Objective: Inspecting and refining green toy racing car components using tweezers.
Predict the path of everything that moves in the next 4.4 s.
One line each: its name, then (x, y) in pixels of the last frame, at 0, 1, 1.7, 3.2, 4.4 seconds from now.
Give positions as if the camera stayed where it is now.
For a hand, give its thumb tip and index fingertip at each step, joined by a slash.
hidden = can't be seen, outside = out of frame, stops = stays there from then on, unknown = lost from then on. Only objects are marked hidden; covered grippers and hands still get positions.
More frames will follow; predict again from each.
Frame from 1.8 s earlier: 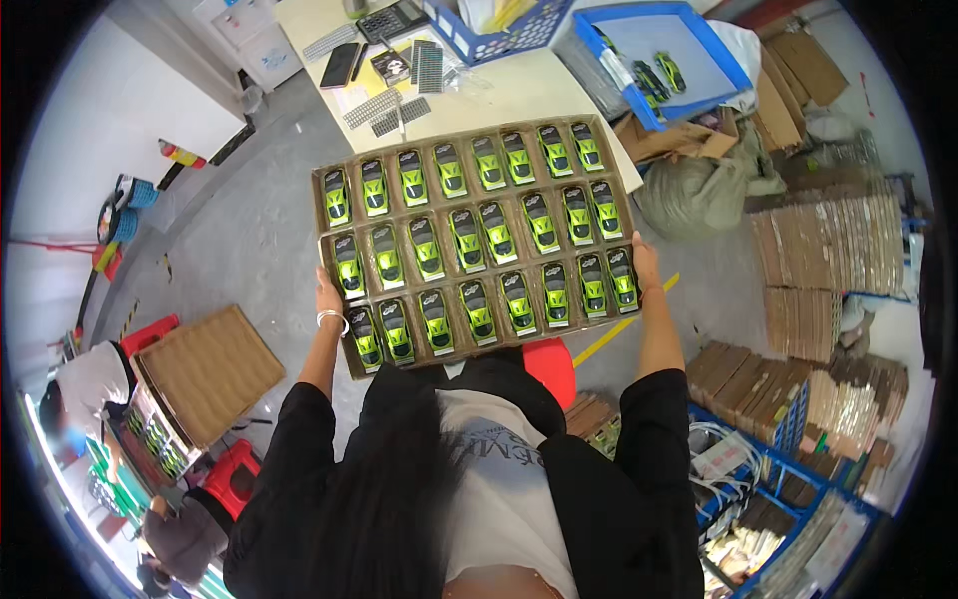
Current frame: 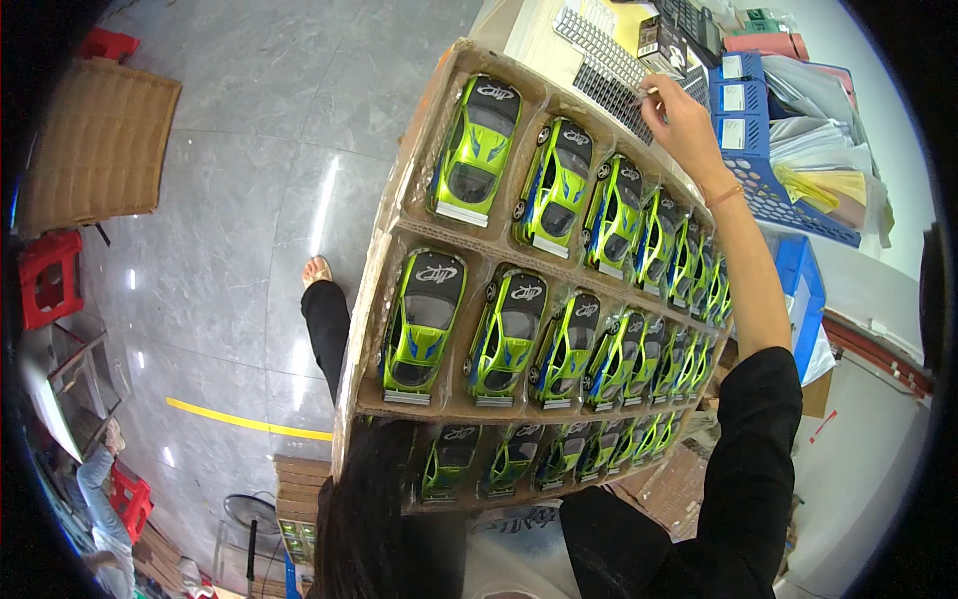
cardboard tray of green toy cars: (561, 322) (506, 259) (547, 359) stops
sheet of small black stickers: hidden hidden (582, 485) (597, 508) (597, 508)
metal tweezers: hidden (617, 103) (629, 474) (609, 478) (637, 455)
green toy racing car: (477, 147) (424, 109) (532, 521) (537, 309) (634, 512)
green toy racing car: (555, 183) (505, 118) (526, 203) stops
green toy racing car: (615, 214) (567, 149) (587, 233) stops
green toy racing car: (656, 240) (614, 175) (624, 227) stops
green toy racing car: (684, 261) (644, 219) (662, 254) stops
green toy racing car: (704, 277) hidden (686, 306) stops
left hand: (335, 473)/(333, 469) (302, 391)/(300, 388) (280, 535)/(267, 526) (529, 315)/(531, 273) (637, 513)/(642, 510)
right hand: (645, 104)/(649, 90) (610, 161)/(630, 151) (597, 513)/(596, 513) (608, 509)/(615, 501) (646, 475)/(630, 472)

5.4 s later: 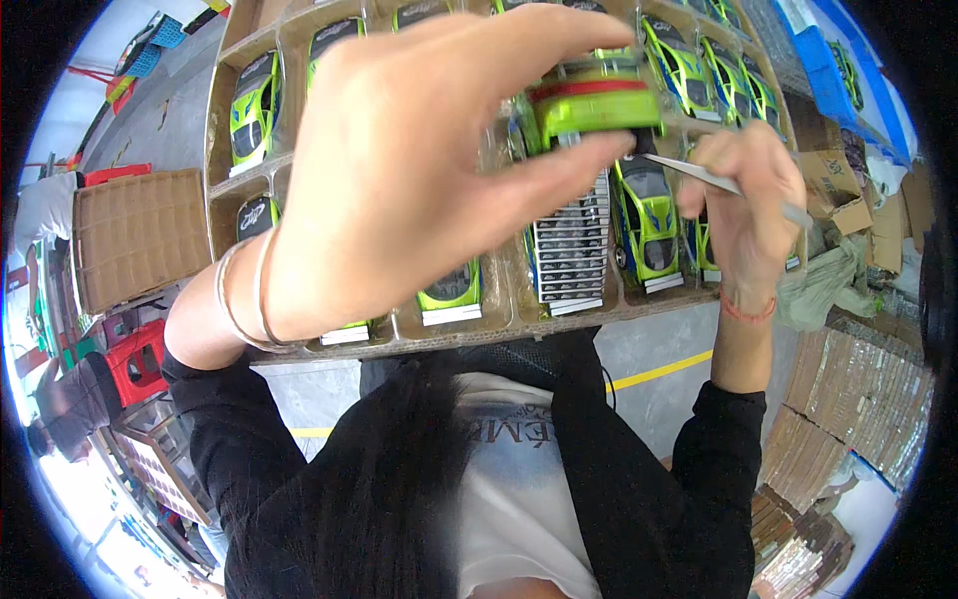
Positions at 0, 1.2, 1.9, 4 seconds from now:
metal tweezers: (726, 186) (741, 181) (745, 182) (712, 203)
green toy racing car: (591, 102) (590, 122) (627, 106) hidden
left hand: (598, 156)/(602, 58) (582, 160)/(594, 75) (566, 162)/(583, 108) outside
right hand: (761, 143)/(717, 169) (844, 157)/(763, 175) (838, 146)/(780, 167) (676, 161)/(669, 198)

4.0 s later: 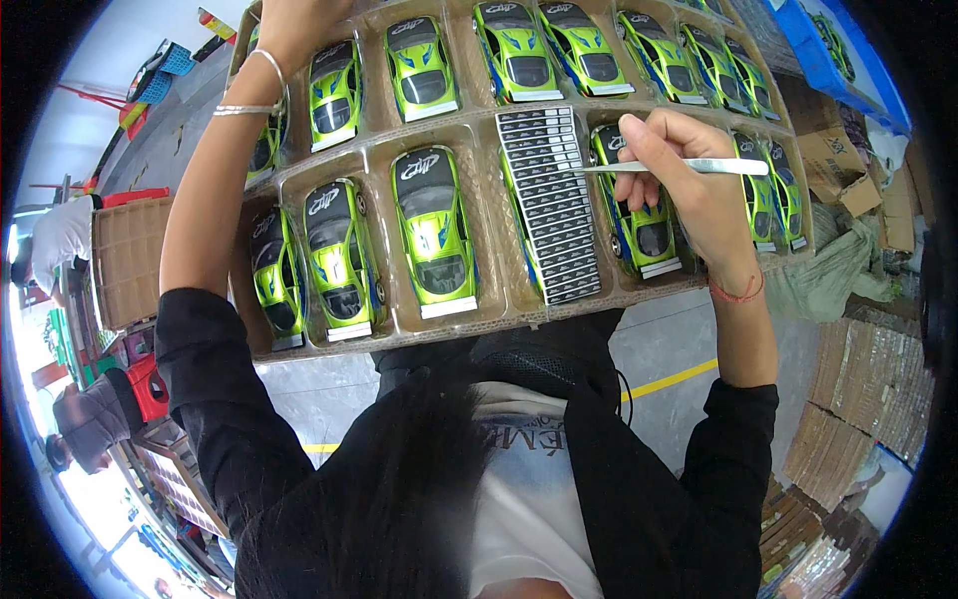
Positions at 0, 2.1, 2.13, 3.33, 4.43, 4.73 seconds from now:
metal tweezers: (674, 166) (707, 192) (710, 192) (745, 165) (690, 164) (681, 176)
left hand: outside (535, 195)/(570, 97) (536, 195)/(569, 96) (512, 220)/(520, 178) outside outside
right hand: (629, 130)/(632, 169) (776, 144)/(719, 176) (774, 142)/(717, 175) (790, 85)/(735, 157) (668, 110)/(636, 156) (647, 128)/(628, 175)

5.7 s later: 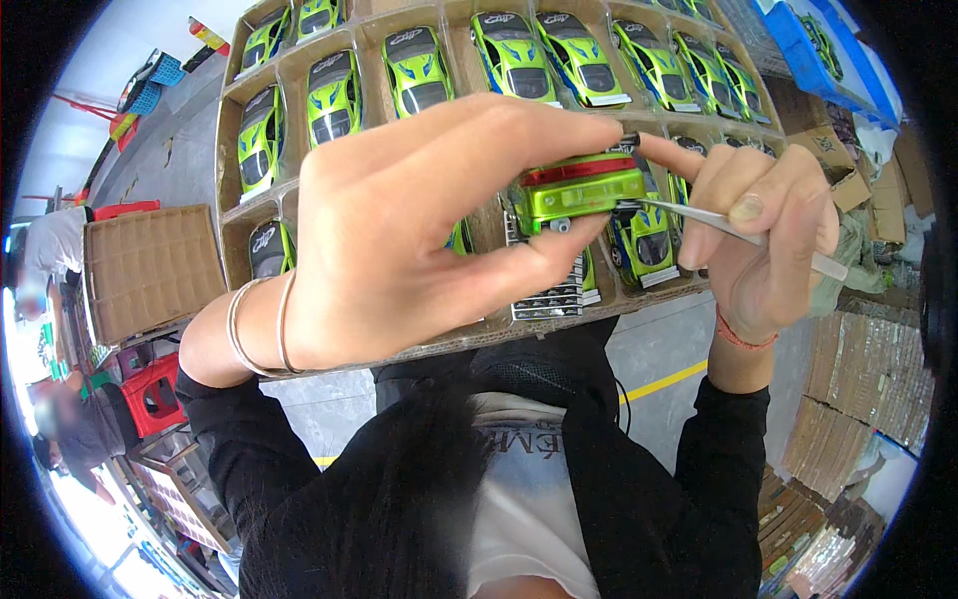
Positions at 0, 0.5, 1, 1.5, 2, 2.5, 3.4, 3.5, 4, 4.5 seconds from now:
metal tweezers: (737, 231) (724, 231) (724, 228) (780, 156) (738, 165) (711, 197) (662, 217) (662, 215) (720, 254) (715, 249)
green toy racing car: (581, 190) (580, 198) (584, 205) outside hidden hidden hidden hidden outside outside
green toy racing car: outside outside outside outside outside outside (570, 134) (573, 134) (593, 212) (596, 207)
left hand: (545, 224)/(596, 126) (542, 234)/(589, 132) (544, 232)/(579, 164) outside outside outside (548, 175)/(607, 111) (550, 181)/(607, 97) (545, 245)/(605, 154) (537, 237)/(594, 146)
right hand: (823, 198)/(758, 229) (796, 182)/(718, 215) (789, 180)/(714, 209) (813, 115)/(747, 123) (732, 118)/(688, 141) (686, 143)/(655, 188) (625, 170)/(608, 207) (630, 168)/(612, 206) (801, 229)/(725, 239) (797, 209)/(721, 231)

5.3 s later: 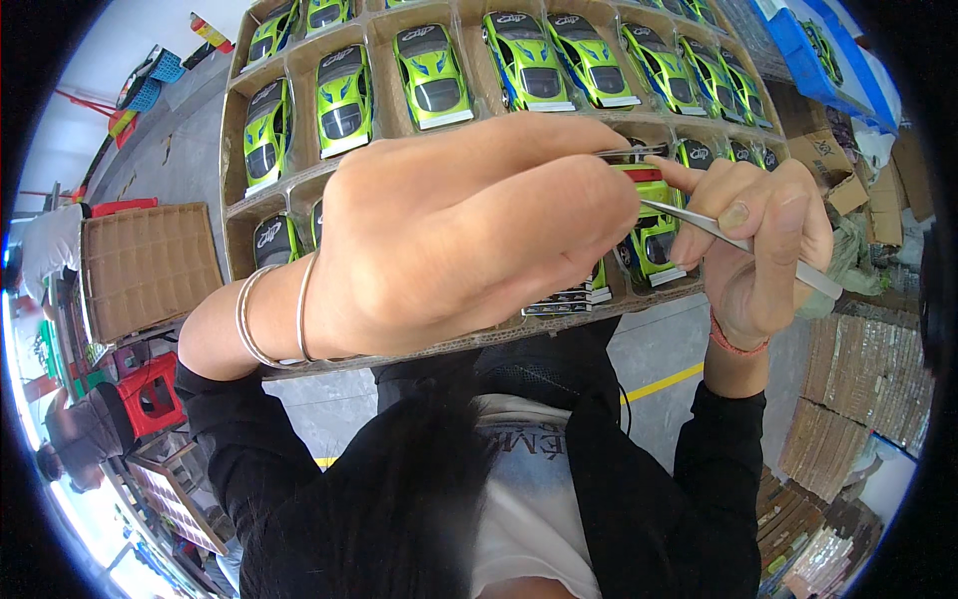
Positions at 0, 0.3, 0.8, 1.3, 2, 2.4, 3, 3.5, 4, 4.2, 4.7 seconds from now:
metal tweezers: (741, 243) (797, 175) (764, 191) (749, 197) (687, 240) (684, 239) (745, 266) (740, 266) (751, 258) (819, 179) (791, 204)
green toy racing car: (632, 192) outside hidden hidden hidden hidden hidden hidden hidden hidden outside
green toy racing car: outside outside outside (581, 20) (582, 134) (592, 141) (610, 216) (612, 222) (619, 206) (597, 39) outside
left hand: (567, 235)/(591, 194) outside outside outside (634, 193)/(670, 129) (614, 186)/(671, 108) (588, 246)/(648, 166) (580, 250)/(636, 172) (578, 256)/(610, 219) (637, 61)/(672, 2) outside
right hand: (810, 204)/(739, 224) (851, 161)/(792, 142) (758, 148)/(722, 168) (745, 154)/(708, 179) (663, 192)/(637, 228) (650, 190)/(631, 226) (821, 245)/(745, 251) (809, 238)/(735, 249) (824, 228)/(747, 243) (870, 176)/(821, 178) (790, 165)/(757, 181)

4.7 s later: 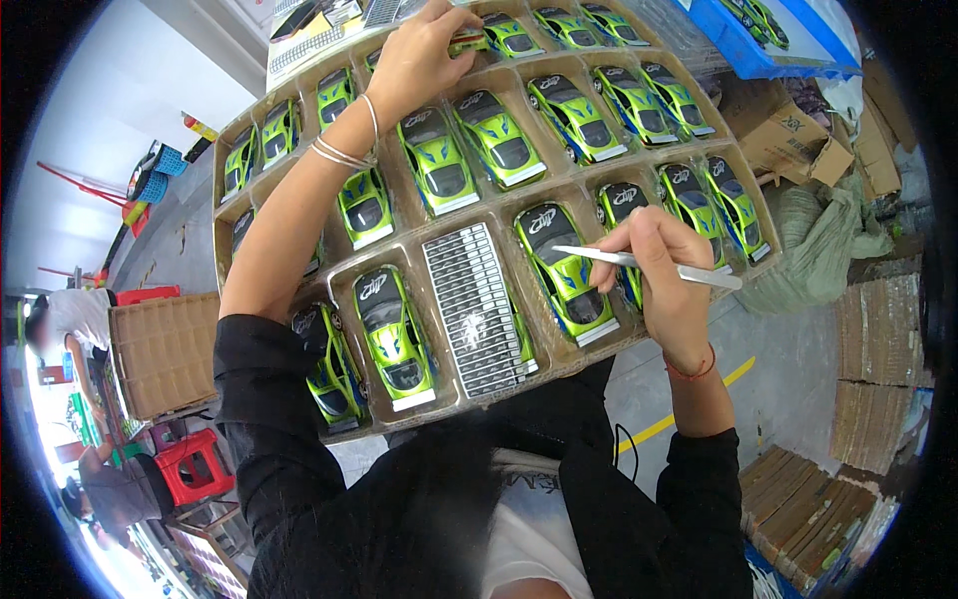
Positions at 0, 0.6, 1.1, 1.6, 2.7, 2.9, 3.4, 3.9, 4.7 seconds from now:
metal tweezers: (648, 264) (649, 256) (587, 327) (536, 335) (461, 407) (457, 407) (454, 411) (458, 403) (643, 299)
green toy racing car: (465, 42) hidden hidden hidden hidden hidden hidden hidden (388, 64)
green toy racing car: (510, 36) (539, 38) (506, 113) (450, 256) (461, 326) (458, 327) (453, 331) (443, 339) (535, 21)
left hand: (472, 49)/(479, 22) (533, 49)/(542, 38) (454, 84)/(456, 27) (387, 333)/(381, 285) (381, 394)/(368, 353) (378, 394)/(365, 353) (385, 395)/(362, 359) (389, 397)/(351, 380) (542, 35)/outside
right hand: (636, 220)/(602, 251) (645, 215)/(609, 247) (553, 297)/(548, 328) (501, 302)/(499, 328) (476, 394)/(468, 388) (466, 394)/(464, 387) (457, 394)/(462, 392) (464, 364)/(461, 382) (652, 250)/(603, 278)

